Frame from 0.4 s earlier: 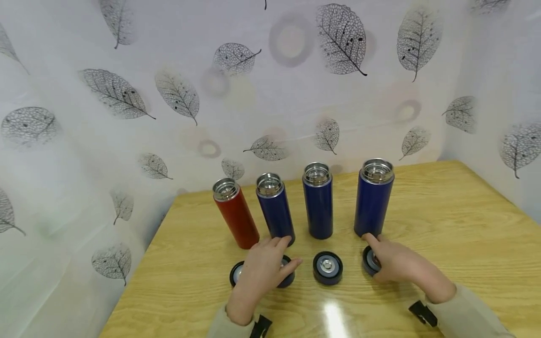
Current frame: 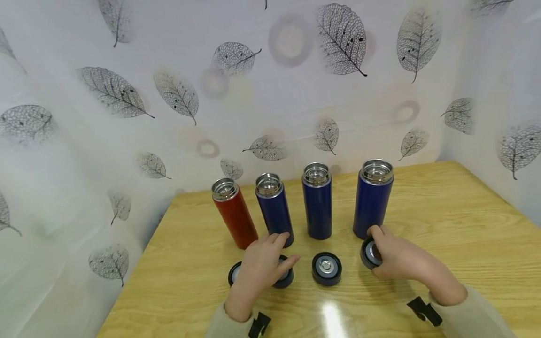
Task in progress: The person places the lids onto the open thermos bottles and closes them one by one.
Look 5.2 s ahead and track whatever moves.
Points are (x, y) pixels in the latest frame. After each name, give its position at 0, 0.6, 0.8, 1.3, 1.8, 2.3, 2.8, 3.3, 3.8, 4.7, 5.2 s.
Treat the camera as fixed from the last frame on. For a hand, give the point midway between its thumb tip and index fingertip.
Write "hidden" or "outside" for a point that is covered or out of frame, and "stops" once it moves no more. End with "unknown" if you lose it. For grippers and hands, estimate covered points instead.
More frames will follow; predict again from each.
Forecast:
blue thermos lid: (373, 253) (376, 242) (380, 239) (394, 232) (401, 227) (404, 226) (406, 226) (405, 226) (406, 226) (417, 213) (421, 207)
blue thermos bottle: (372, 200) (372, 200) (372, 200) (372, 200) (372, 200) (372, 200) (372, 200) (372, 200) (373, 202) (373, 208) (373, 216)
left hand: (294, 247) (301, 242) (305, 239) (325, 226) (346, 215) (364, 203) (369, 192) (368, 193) (371, 199) (370, 206) (371, 215)
right hand: (370, 254) (372, 243) (377, 240) (389, 233) (398, 228) (402, 226) (402, 227) (402, 227) (402, 227) (415, 214) (422, 206)

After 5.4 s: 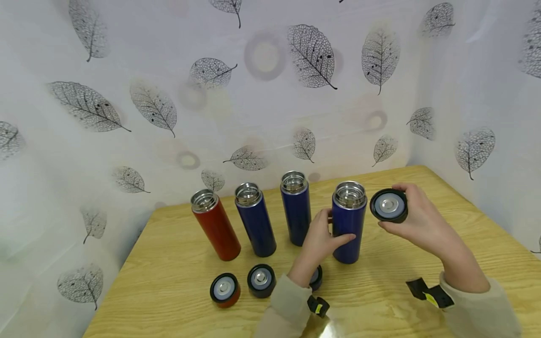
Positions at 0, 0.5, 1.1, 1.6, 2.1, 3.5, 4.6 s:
blue thermos lid: (389, 206) (392, 200) (392, 196) (391, 197) (378, 198) (358, 205) (358, 206)
blue thermos bottle: (348, 223) (350, 231) (350, 233) (352, 236) (354, 238) stops
left hand: (346, 222) (347, 230) (348, 231) (350, 235) (354, 235) (354, 235) (356, 214)
right hand: (389, 206) (393, 200) (389, 196) (386, 197) (379, 195) (358, 202) (357, 200)

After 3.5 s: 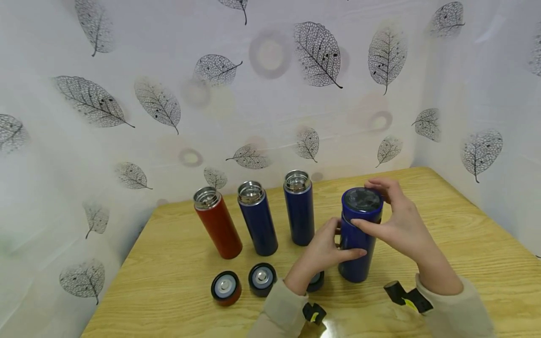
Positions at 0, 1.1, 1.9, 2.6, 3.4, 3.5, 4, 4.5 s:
left hand: (358, 236) (361, 215) (362, 216) (359, 217) stops

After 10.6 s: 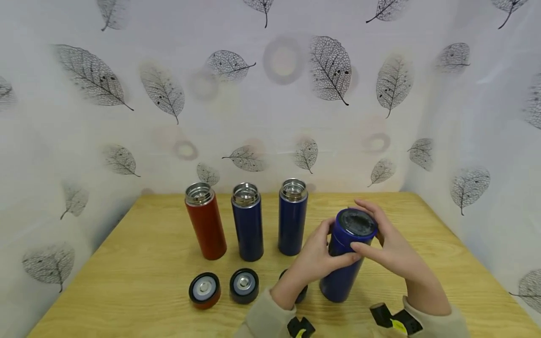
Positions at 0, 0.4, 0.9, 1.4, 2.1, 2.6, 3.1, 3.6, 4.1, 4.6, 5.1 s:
blue thermos lid: (355, 227) (356, 228) (354, 229) (354, 229) (354, 228) (351, 226) (352, 226) (353, 227) (352, 226) (355, 222) (362, 205)
blue thermos bottle: (345, 261) (345, 262) (344, 262) (344, 262) (343, 262) (342, 261) (343, 260) (344, 260) (343, 259) (345, 254) (351, 238)
left hand: (352, 235) (352, 236) (352, 238) (351, 239) (352, 240) (349, 239) (350, 238) (348, 237) (348, 239) (344, 237) (340, 236)
right hand: (354, 222) (357, 222) (352, 221) (347, 223) (353, 222) (347, 223) (347, 223) (352, 224) (350, 230) (352, 224) (363, 208)

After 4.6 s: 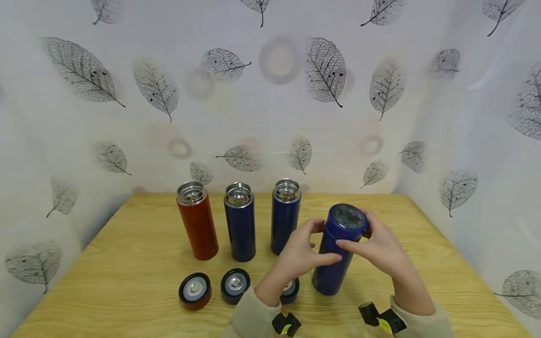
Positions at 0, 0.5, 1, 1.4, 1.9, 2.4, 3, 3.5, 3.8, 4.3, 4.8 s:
blue thermos lid: (347, 223) (354, 206) (355, 199) (356, 194) stops
blue thermos bottle: (336, 254) (343, 239) (344, 230) (345, 226) stops
left hand: (335, 238) (332, 236) (331, 237) (331, 237) (330, 237) (326, 235) (296, 234) (279, 237) unknown
right hand: (344, 225) (355, 210) (357, 202) (360, 201) (359, 196) (368, 196) (329, 213) (312, 221) (307, 227) (289, 243) (279, 263)

